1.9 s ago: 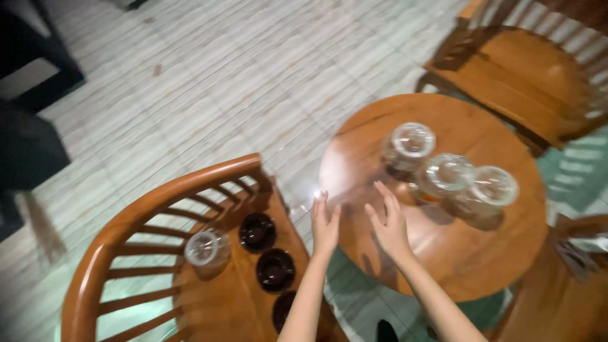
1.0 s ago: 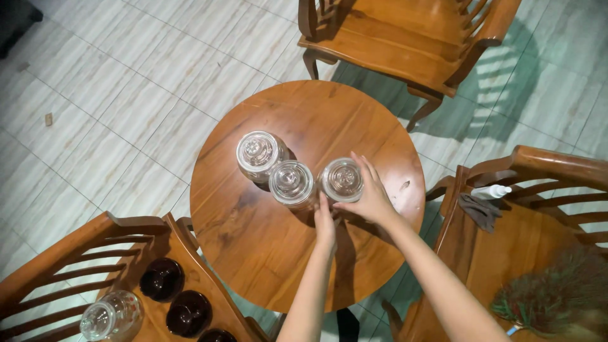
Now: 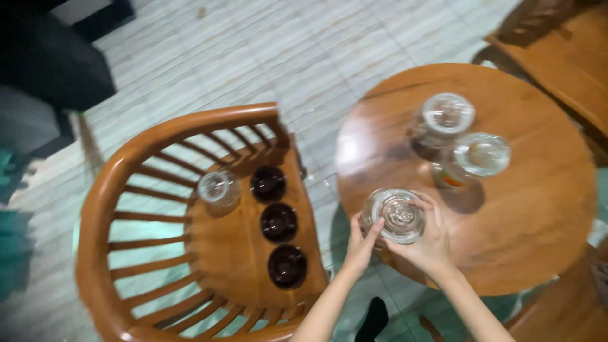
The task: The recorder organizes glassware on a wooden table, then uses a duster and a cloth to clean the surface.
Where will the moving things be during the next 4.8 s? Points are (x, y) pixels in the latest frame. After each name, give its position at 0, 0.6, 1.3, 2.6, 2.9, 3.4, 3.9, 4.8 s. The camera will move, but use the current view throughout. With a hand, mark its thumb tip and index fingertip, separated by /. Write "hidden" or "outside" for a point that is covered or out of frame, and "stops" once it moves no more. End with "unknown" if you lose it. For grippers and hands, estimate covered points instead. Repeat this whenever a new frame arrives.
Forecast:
wide lidded glass jar: (393, 217) (235, 217) (232, 219) (224, 222) stops
narrow lidded glass jar: (471, 160) (471, 160) (471, 160) (471, 160) (457, 169) (456, 173) (361, 174) (181, 217)
left hand: (380, 222)/(368, 212) (237, 221)/(232, 225) (239, 232)/(231, 229) (408, 205)/(400, 180) (423, 189)/(413, 185) (423, 185)/(422, 183) (344, 194)/(339, 184) (172, 230)/(192, 222)
right hand: (386, 237)/(410, 200) (232, 234)/(234, 203) (226, 237)/(230, 205) (447, 191)/(497, 167) (438, 183)/(499, 150) (440, 182)/(485, 152) (348, 190)/(375, 146) (174, 234)/(172, 201)

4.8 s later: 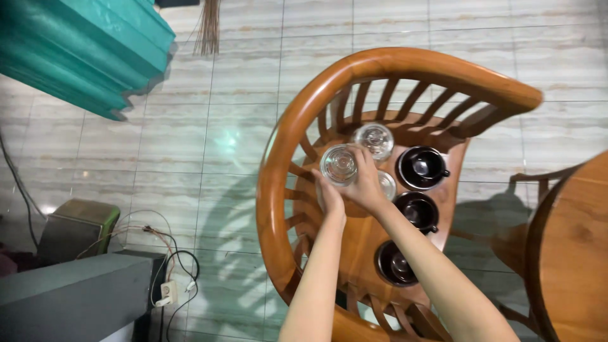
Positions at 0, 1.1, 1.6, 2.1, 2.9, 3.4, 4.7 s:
narrow lidded glass jar: (339, 166) (323, 160) stops
large lidded glass jar: outside outside outside outside outside (569, 202) (313, 203)
left hand: (313, 170)/(323, 167) (307, 181)/(319, 177) (396, 190)/(393, 187) (546, 212)/(530, 204) (602, 208)/(579, 204) (519, 197)/(509, 185) (294, 228)/(312, 208)
right hand: (329, 182)/(347, 148) (323, 187)/(329, 147) (438, 215)/(474, 188) outside outside (572, 223)/outside (306, 222)/(315, 189)

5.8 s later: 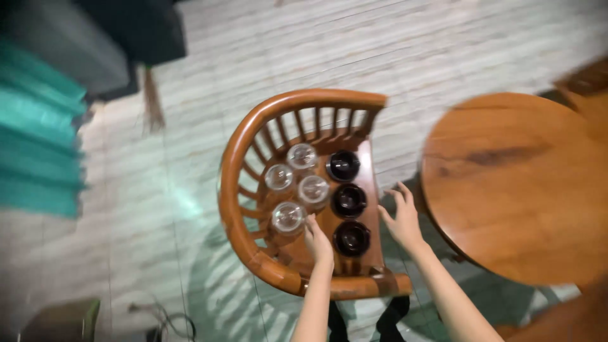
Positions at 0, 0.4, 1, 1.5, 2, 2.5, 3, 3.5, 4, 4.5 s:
green and red duster: hidden outside outside outside outside outside (512, 249) (473, 175) (467, 195) (483, 262)
left hand: (309, 218)/(312, 214) (415, 235)/(417, 233) outside outside outside (530, 328)/(532, 308) (429, 267)/(424, 238) (414, 258)/(420, 224) (409, 258)/(419, 224) (426, 250)/(425, 223)
right hand: (377, 207)/(386, 190) (502, 288)/(520, 282) outside outside outside outside (504, 291)/(502, 282) (470, 218)/(471, 209) (459, 245)/(460, 237) (482, 317)/(482, 305)

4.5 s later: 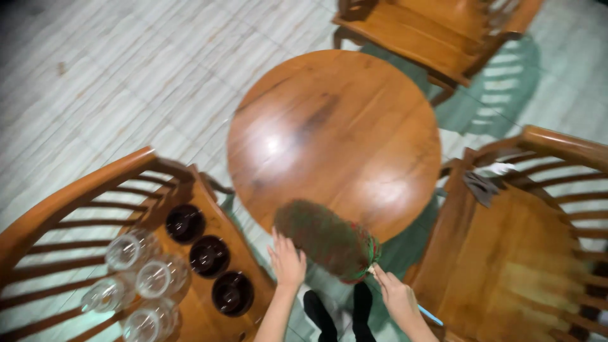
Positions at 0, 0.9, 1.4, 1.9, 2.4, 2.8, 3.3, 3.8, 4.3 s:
green and red duster: (331, 242) (385, 190) (374, 175) (319, 183) (287, 168) (287, 118) (325, 80) (372, 101) (394, 165)
left hand: (302, 247)/(284, 224) (350, 236)/(308, 204) (356, 241)/(312, 206) (335, 225)/(294, 206) (324, 218)/(274, 188) (325, 224)/(279, 185) (322, 224)/(276, 186) (316, 228)/(271, 186) (309, 231)/(268, 194)
right hand: (381, 276)/(377, 262) (425, 232)/(423, 221) (420, 203)/(412, 191) (375, 198)/(365, 188) (340, 172)/(333, 165) (328, 141)/(326, 137) (349, 116)/(349, 107) (398, 143)/(398, 135) (423, 210)/(421, 200)

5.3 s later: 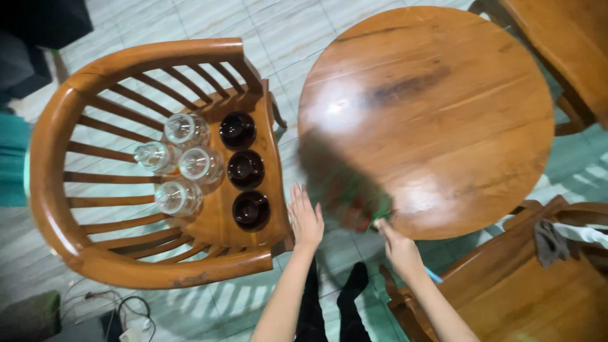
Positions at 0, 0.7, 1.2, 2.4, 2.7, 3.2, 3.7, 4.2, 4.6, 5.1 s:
green and red duster: (347, 185) (448, 215) (484, 192) (419, 82) (363, 98) (442, 89) (465, 178) (361, 211) (585, 289) (546, 336)
left hand: (319, 205)/(302, 187) (386, 206)/(378, 178) (399, 188)/(391, 161) (358, 156)/(343, 132) (359, 157)/(344, 133) (353, 157)/(340, 133) (346, 164)/(335, 140) (338, 206)/(328, 182) (403, 211)/(400, 183) (506, 275)/(536, 252)
right hand: (384, 234)/(381, 218) (487, 284)/(490, 271) (518, 256)/(521, 243) (427, 133)/(431, 122) (408, 123)/(401, 112) (467, 136)/(469, 122) (488, 235)/(495, 219) (418, 265)/(411, 244) (517, 321)/(531, 322) outside

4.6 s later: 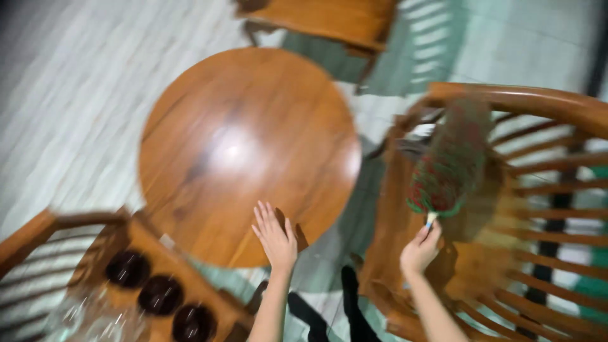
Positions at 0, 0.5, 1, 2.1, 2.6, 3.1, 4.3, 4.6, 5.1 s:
green and red duster: (449, 163) (477, 207) (490, 202) (497, 205) stops
small white spray bottle: (422, 131) (422, 131) (422, 131) (428, 140) (335, 202) (236, 307) (166, 171) (169, 162) (244, 132)
gray-brown cloth: (411, 147) (411, 147) (411, 147) (443, 183) (407, 226) (331, 280) (270, 158) (283, 155) (328, 153)
left hand: (286, 221)/(265, 204) (394, 200)/(394, 170) (402, 184)/(403, 160) (428, 146)/(417, 124) (334, 202)/(298, 171) (240, 288)/(208, 264) (172, 166)/(157, 158) (178, 159)/(158, 147) (250, 130)/(238, 115)
right hand: (425, 227)/(434, 219) (452, 246)/(463, 239) (467, 205)/(473, 198) (447, 181)/(444, 183) (423, 222)/(413, 215) (351, 265)/(336, 256) (285, 149)/(280, 149) (298, 147)/(293, 148) (344, 149)/(342, 149)

